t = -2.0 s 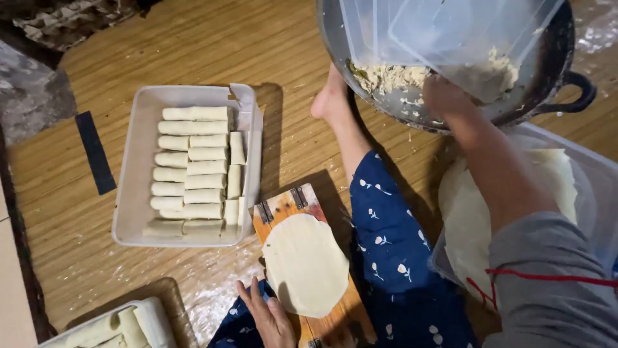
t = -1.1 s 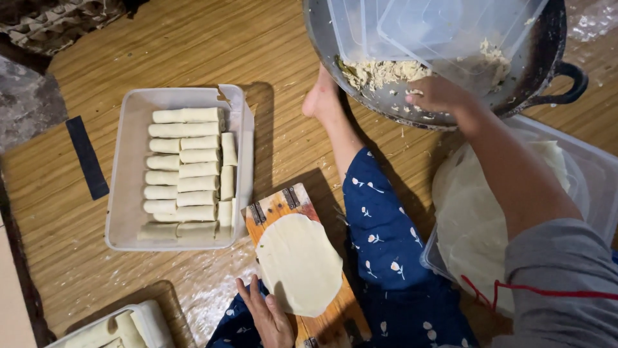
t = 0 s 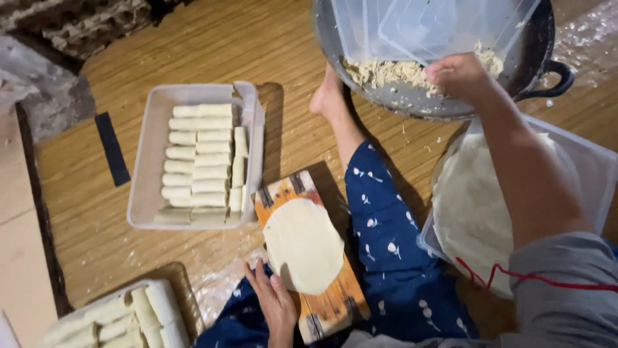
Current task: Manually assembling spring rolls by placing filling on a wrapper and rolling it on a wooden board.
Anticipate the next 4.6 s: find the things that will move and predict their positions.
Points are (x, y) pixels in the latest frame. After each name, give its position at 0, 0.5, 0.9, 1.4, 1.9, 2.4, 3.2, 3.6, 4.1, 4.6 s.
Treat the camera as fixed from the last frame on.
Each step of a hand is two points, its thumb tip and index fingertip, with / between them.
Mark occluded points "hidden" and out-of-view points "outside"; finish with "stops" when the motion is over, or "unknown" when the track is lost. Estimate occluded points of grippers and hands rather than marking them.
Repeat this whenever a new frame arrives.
pinch of shredded filling: (433, 81) (301, 239) (289, 254) (292, 250) (293, 254) (294, 254) (292, 257) (293, 253) (296, 253) (300, 252)
left hand: (276, 278)/(261, 262) (269, 262)/(250, 253) (293, 261)/(289, 260) (289, 257)/(288, 252) (291, 264)/(288, 247) (296, 268)/(286, 246) (288, 258)/(286, 255) (289, 263)/(285, 249) (292, 263)/(285, 251) (297, 262)/(291, 252)
right hand: (433, 79)/(430, 73) (302, 247)/(296, 236) (296, 256)/(296, 254) (299, 245)/(301, 247) (301, 246)/(298, 248) (300, 255)/(294, 246) (293, 250)/(296, 251) (301, 250)/(299, 247) (306, 247)/(300, 246) (303, 264)/(297, 242)

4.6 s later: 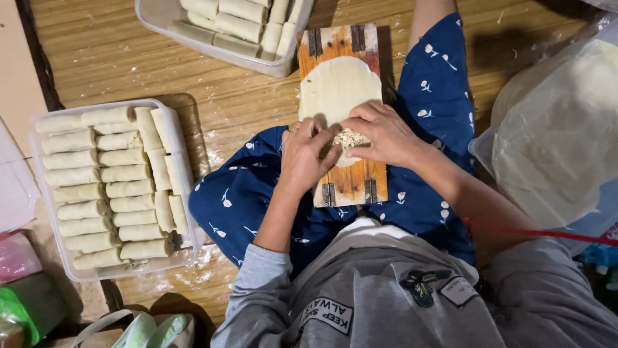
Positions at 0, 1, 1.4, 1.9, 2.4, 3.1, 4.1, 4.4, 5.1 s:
round pastry wrapper (spring roll): (340, 108) (340, 111) (341, 108) (342, 106) (343, 107) (341, 105) (322, 103) (317, 106) (315, 114)
hinged wooden board: (343, 117) (343, 117) (343, 117) (343, 117) (343, 117) (343, 117) (330, 117) (330, 117) (335, 123)
left hand: (342, 149)/(339, 135) (349, 169)/(353, 172) (352, 163)/(347, 152) (335, 151)/(334, 144) (332, 136)/(330, 138) (366, 170)/(357, 132) (350, 170)/(349, 128) (334, 162)/(334, 123) (337, 160)/(320, 125)
right hand: (345, 154)/(346, 127) (353, 146)/(357, 146) (355, 160)/(355, 145) (358, 148)/(355, 144) (360, 134)/(361, 129) (360, 132)/(357, 117) (348, 184)/(365, 146) (344, 183)/(363, 137) (368, 158)/(374, 122)

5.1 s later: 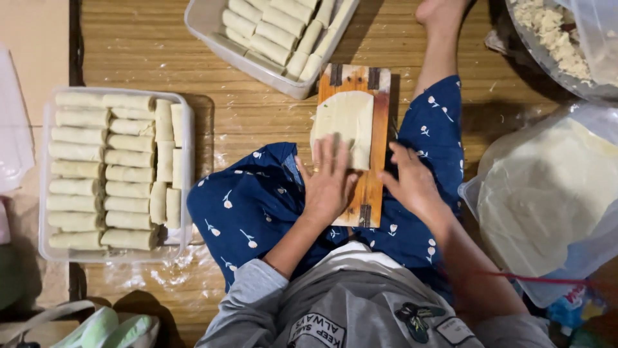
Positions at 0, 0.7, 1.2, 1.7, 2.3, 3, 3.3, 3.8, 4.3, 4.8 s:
round pastry wrapper (spring roll): (343, 130) (336, 125) (346, 131) (350, 127) (347, 127) (359, 118) (363, 115) (365, 113) (365, 108) (367, 105)
left hand: (356, 175)/(346, 141) (324, 151)/(320, 149) (344, 158)/(340, 155) (354, 160)/(343, 147) (362, 167)/(346, 139) (353, 157)/(352, 148) (353, 134)/(352, 130) (355, 145)/(358, 128) (354, 105)/(356, 89) (355, 114)/(352, 102)
right hand: (383, 178)/(392, 147) (331, 156)/(330, 157) (335, 120)/(342, 99) (341, 119)/(342, 114) (353, 97)/(355, 93) (365, 155)/(366, 144) (376, 136)/(374, 131) (370, 143)/(374, 128) (375, 113)/(377, 109) (378, 118)/(382, 105)

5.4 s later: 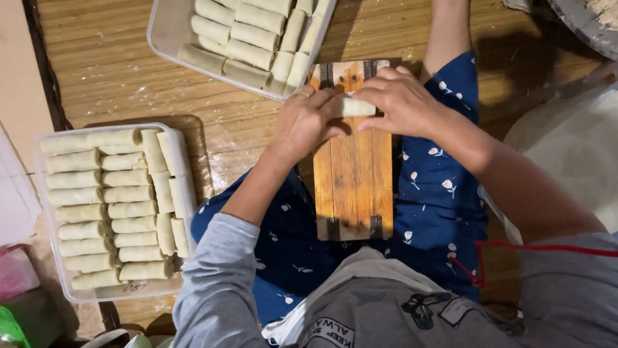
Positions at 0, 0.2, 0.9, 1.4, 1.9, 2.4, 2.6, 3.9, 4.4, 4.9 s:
round pastry wrapper (spring roll): (351, 107) (353, 104) (359, 144) (350, 185) (346, 182) (350, 184) (347, 178) (334, 174) (327, 155) (254, 7)
left hand: (350, 130)/(345, 96) (333, 126)/(335, 89) (337, 134)/(342, 123) (345, 198)/(344, 164) (339, 191)/(340, 169) (343, 200)/(337, 175) (337, 182)/(327, 147) (292, 153)/(315, 147) (328, 157)/(319, 146) (269, 5)/outside
right hand: (363, 127)/(354, 96) (368, 114)/(354, 91) (375, 139)/(365, 127) (356, 194)/(352, 167) (354, 190)/(357, 173) (354, 199)/(356, 174) (349, 204)/(347, 176) (334, 193)/(334, 151) (332, 174)/(330, 137) (348, 153)/(341, 140)

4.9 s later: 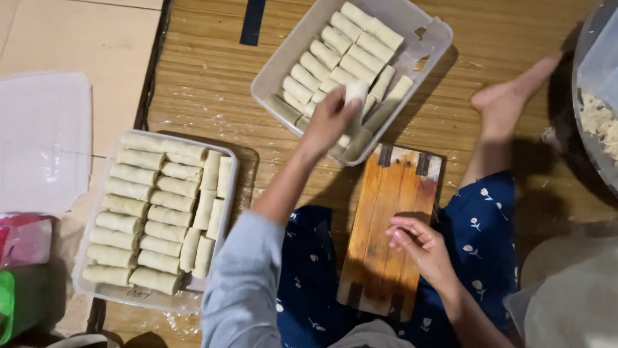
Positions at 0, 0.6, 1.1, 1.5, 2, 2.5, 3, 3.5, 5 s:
round pastry wrapper (spring roll): (353, 99) (378, 109) hidden hidden hidden hidden hidden hidden hidden
thin round pastry wrapper: hidden hidden hidden hidden outside outside (577, 335) outside outside
left hand: (369, 102)/(360, 91) (381, 111)/(373, 107) (373, 113)/(370, 110) (369, 115)/(369, 118) (436, 148)/(442, 129) outside/(575, 296) (567, 347)/(582, 311) outside outside
right hand: (396, 233)/(391, 220) (393, 238)/(387, 224) (394, 233)/(388, 221) (394, 237)/(389, 224) (481, 310)/(481, 305) outside (551, 315)/(558, 310) (539, 303)/(553, 313) (564, 347)/outside

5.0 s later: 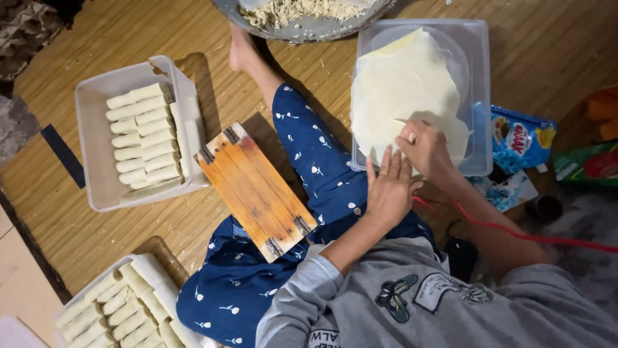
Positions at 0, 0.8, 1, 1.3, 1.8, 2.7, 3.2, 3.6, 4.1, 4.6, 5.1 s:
thin round pastry wrapper: (417, 128) (449, 127) (473, 124) (489, 113) (453, 87) (428, 99) (401, 97) (398, 102) (374, 94) (301, 82) (120, 143)
left hand: (422, 185)/(406, 158) (386, 171)/(391, 152) (387, 172)/(391, 153) (388, 170)/(391, 152) (464, 147)/(479, 125) (419, 100)/(411, 97) (402, 82)/(392, 79) (385, 86)/(374, 87) (358, 73)/(349, 79) (293, 55)/(278, 64) (83, 103)/(96, 119)
right hand: (398, 142)/(402, 137) (473, 115)/(472, 106) (501, 105)/(504, 92) (515, 86)/(521, 76) (451, 59)/(443, 53) (422, 93)/(427, 74) (414, 110)/(426, 91) (418, 120)/(432, 111) (433, 127)/(449, 131) (310, 115)/(317, 76) (155, 123)/(149, 118)

